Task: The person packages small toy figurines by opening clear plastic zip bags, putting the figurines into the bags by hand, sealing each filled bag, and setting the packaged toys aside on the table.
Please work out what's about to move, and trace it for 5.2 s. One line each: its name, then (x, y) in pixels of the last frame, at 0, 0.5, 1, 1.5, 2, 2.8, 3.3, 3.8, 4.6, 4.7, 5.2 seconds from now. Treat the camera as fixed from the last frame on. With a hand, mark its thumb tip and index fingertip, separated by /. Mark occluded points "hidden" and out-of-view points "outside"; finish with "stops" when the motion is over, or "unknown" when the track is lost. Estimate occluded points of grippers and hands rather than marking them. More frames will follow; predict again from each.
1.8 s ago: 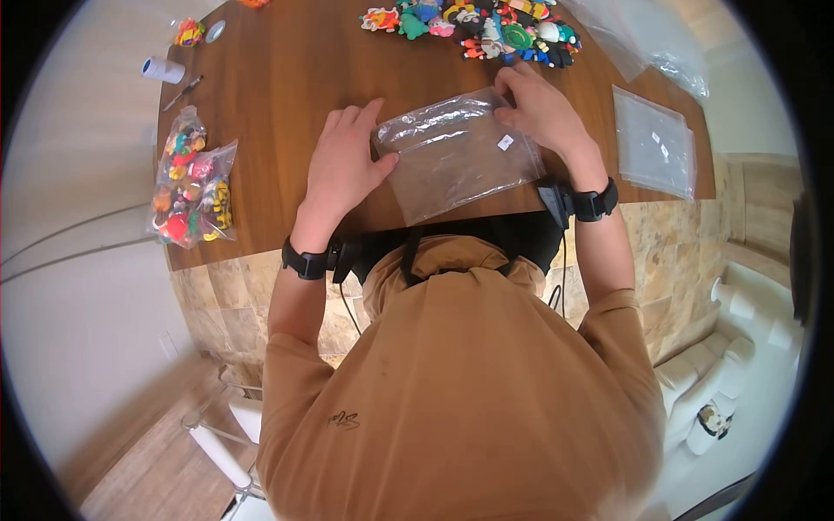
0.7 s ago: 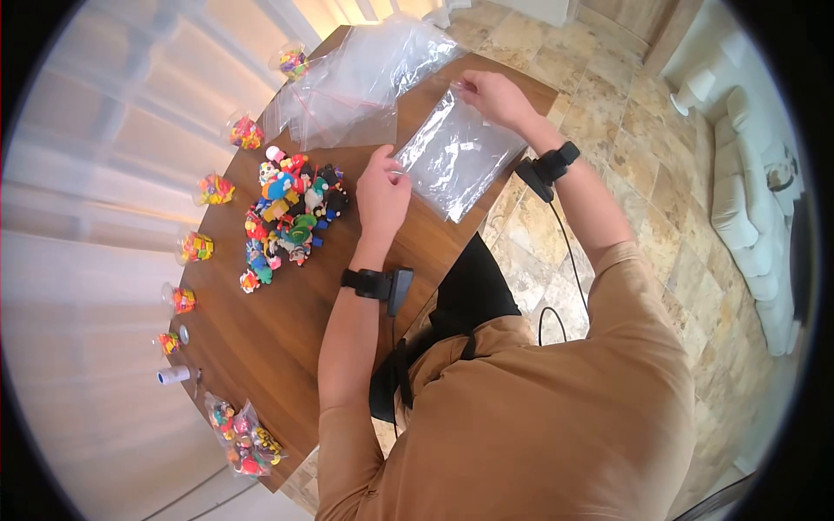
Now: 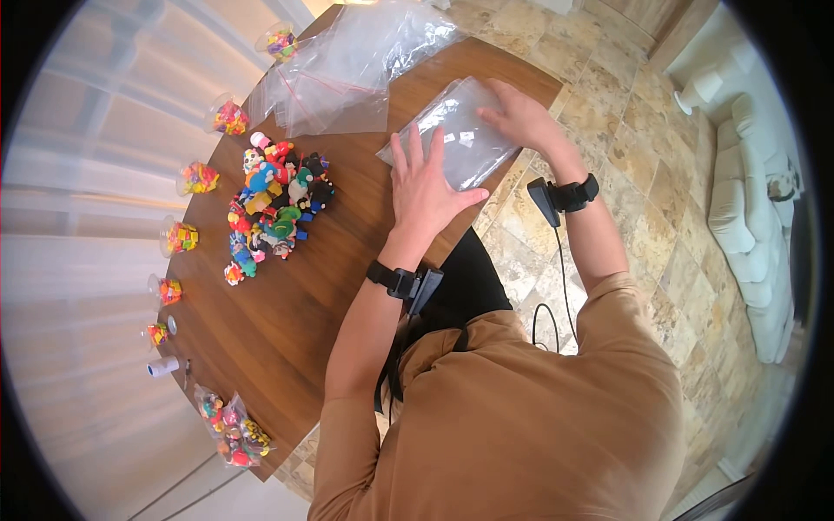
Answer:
clear plastic zip bag: (456, 134) (455, 145) (445, 150) stops
right hand: (482, 110)/(488, 80) (464, 115)/(456, 86) (456, 139)/(452, 103) unknown

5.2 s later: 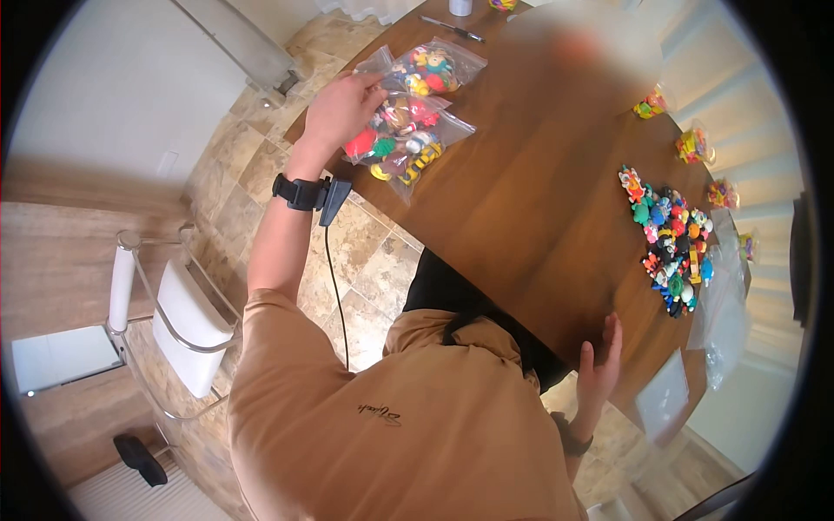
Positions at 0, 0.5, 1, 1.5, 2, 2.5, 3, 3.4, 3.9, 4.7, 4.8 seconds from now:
clear plastic zip bag: (386, 121) (388, 133) (391, 139) (467, 143) (597, 280) (589, 283) (583, 270) (585, 271) (600, 279) (646, 218) (669, 225)
bunch of toy figurines (red, white, orange): (378, 129) (372, 151) (365, 159) (439, 141) (590, 285) (581, 239) (569, 238) (569, 240) (579, 272) (602, 214) (626, 212)
left hand: (384, 94)/(380, 76) (427, 146)/(377, 114) (393, 123)/(383, 115) (469, 176)/(453, 135) (591, 304)/(628, 278) (598, 330)/(619, 297) (601, 320)/(599, 308) (600, 310)/(597, 310) (606, 266)/(608, 263) (603, 178)/(619, 190) (630, 177)/(641, 191)
right hand: (590, 344)/(615, 318) (591, 351)/(611, 327) (593, 354)/(610, 335) (600, 342)/(617, 320) (615, 298)/(606, 294) (617, 309)/(611, 305) (609, 305)/(602, 306) (609, 307)/(604, 306) (627, 313)/(627, 311) (669, 257)/(659, 237) (695, 260)/(685, 242)

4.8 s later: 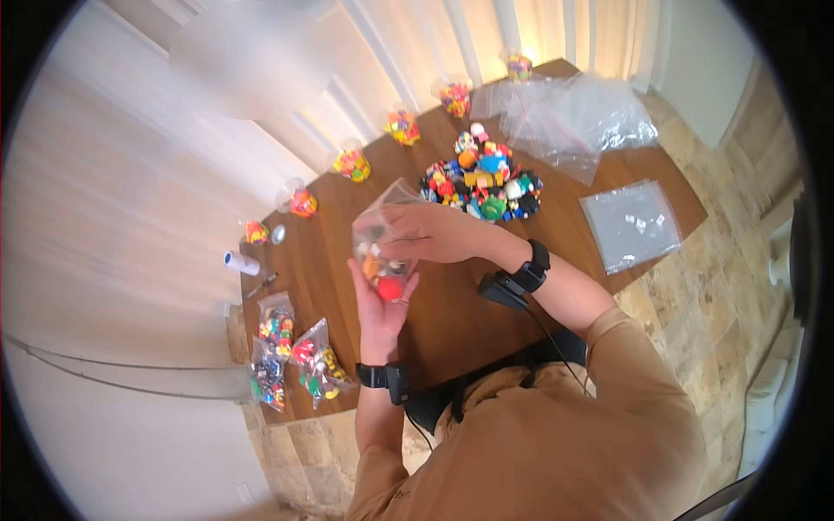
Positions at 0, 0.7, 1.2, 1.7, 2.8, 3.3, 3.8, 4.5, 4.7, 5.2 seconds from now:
clear plastic zip bag: (388, 242) (451, 137) (442, 165) (455, 165) (443, 139) (471, 155) (566, 206) (444, 313) (444, 341) (444, 341)
bunch of toy figurines (red, white, orange): (384, 267) (446, 147) (452, 171) (455, 180) (447, 172) (450, 181) stops
left hand: (353, 260)/(376, 244) (434, 95)/(416, 99) (399, 123)/(410, 131) (438, 128)/(437, 132) (399, 102)/(398, 104) (392, 121)/(400, 117) (416, 273)/(405, 260) (391, 326)/(398, 321) (393, 348)/(398, 345) (391, 369)/(394, 358)
right hand: (384, 253)/(379, 250) (491, 158)/(481, 162) (527, 154)/(521, 149) (439, 132)/(437, 131) (463, 88)/(455, 94) (492, 71)/(486, 74) (586, 140)/(577, 139) (505, 290)/(492, 255) (486, 326)/(467, 287) (493, 301)/(480, 299)

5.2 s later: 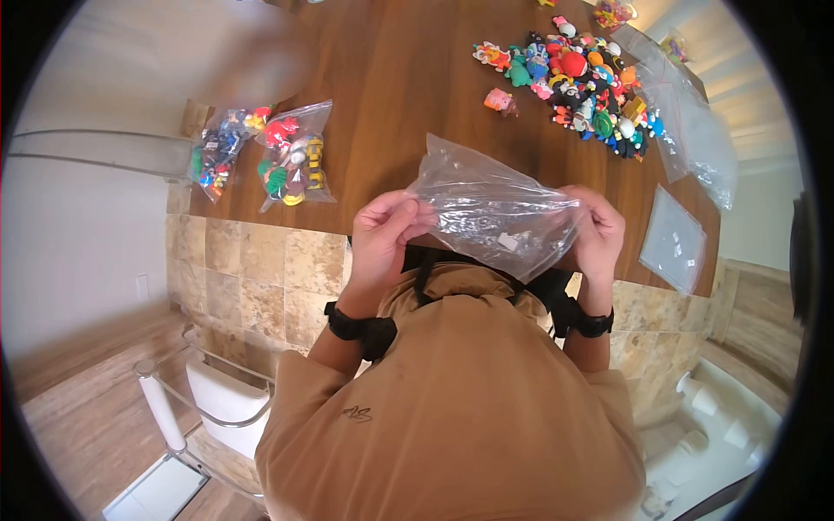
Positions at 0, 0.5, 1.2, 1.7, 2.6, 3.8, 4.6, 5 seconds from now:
clear plastic zip bag: (495, 211) (500, 230) (493, 195) (511, 182) (682, 239) (672, 242) stops
left hand: (404, 205)/(413, 193) (430, 182)/(445, 185) (403, 158)/(424, 160) (401, 162)/(404, 154) (472, 240)/(481, 176) (664, 270)/(684, 227) (656, 265)/(675, 212) (627, 271)/(642, 223)
right hand: (568, 206)/(557, 194) (579, 194)/(571, 183) (551, 218)/(546, 217) (572, 204)/(566, 205) (707, 263)/(702, 269) (674, 244)/(689, 225) stops

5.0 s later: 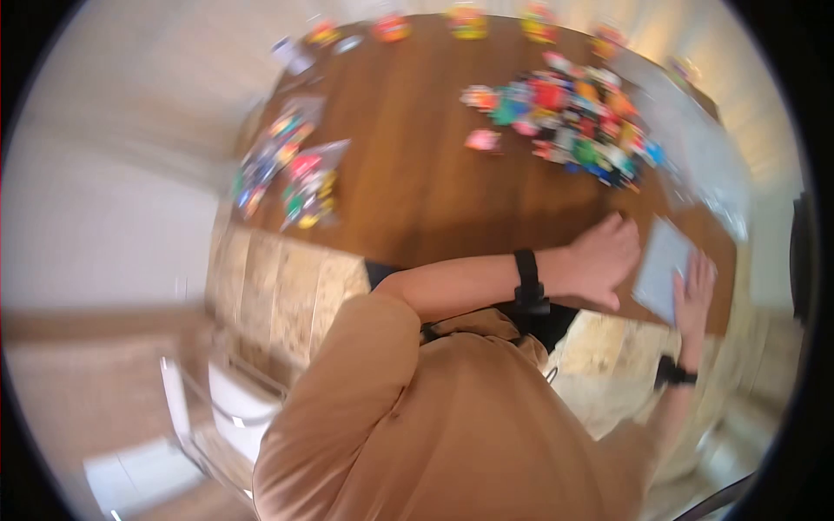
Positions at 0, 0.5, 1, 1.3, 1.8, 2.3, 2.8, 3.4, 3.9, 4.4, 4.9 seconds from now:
clear plastic zip bag: (313, 185) (318, 178) (321, 190) (445, 236) (465, 208) (447, 200) (451, 205) (468, 211) (461, 205) (447, 195) (462, 201)
bunch of toy figurines (yellow, green, red): (310, 189) (317, 182) (320, 196) (439, 244) (460, 212) (437, 196) (438, 193) (463, 218) (460, 216) (432, 191) (459, 202)
left hand: (613, 304)/(629, 253) (334, 198)/(297, 175) (285, 203)/(306, 182) (385, 216)/(420, 212) (418, 207)/(422, 182) (474, 244)/(460, 233) (470, 231)/(468, 228) (445, 202)/(452, 205) (452, 196)/(459, 203) (474, 230)/(483, 215) (445, 198)/(444, 186)
right hand: (679, 278)/(694, 256) (693, 256)/(712, 232) (495, 259)/(499, 214) (485, 215)/(478, 214) (508, 207)/(501, 210) (484, 227)/(482, 220) (484, 224)/(481, 226) (509, 214)/(507, 220) (486, 213)/(494, 207) (482, 234)/(476, 211) (478, 225)/(475, 172)

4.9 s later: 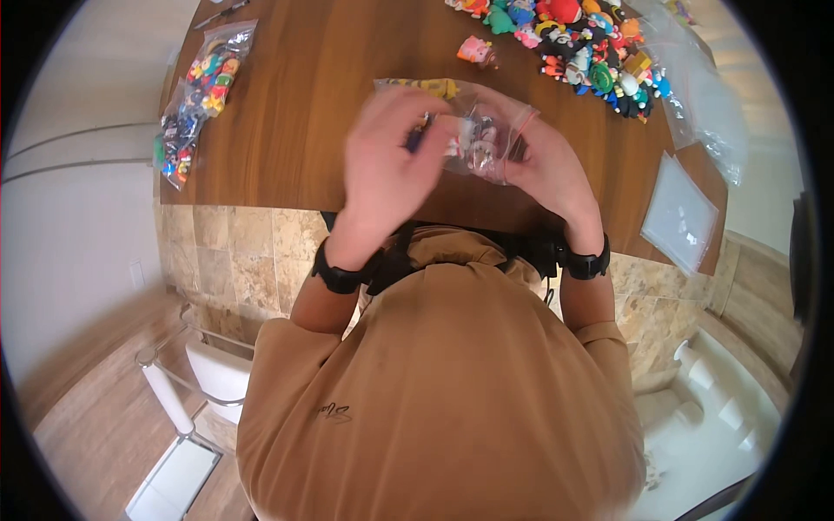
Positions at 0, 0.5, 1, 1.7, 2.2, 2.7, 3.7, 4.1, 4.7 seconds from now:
clear plastic zip bag: (459, 128) (496, 79) (622, 22) (666, 40) (653, 21) (657, 9) (596, 10) (468, 123) (464, 180)
bunch of toy figurines (yellow, green, red): (456, 130) (470, 87) (610, 21) (653, 34) (635, 25) (643, 35) (607, 23) stops
left hand: (449, 130)/(447, 112) (427, 69)/(444, 47) outside (705, 13)/outside unknown
right hand: (486, 159)/(480, 92) (524, 146)/(527, 38) (636, 53)/(634, 26) (675, 69)/(667, 46) (662, 54)/(652, 42) (663, 60)/(652, 44) (637, 74)/(631, 64) (529, 154)/(530, 131) (549, 150)/(530, 160)

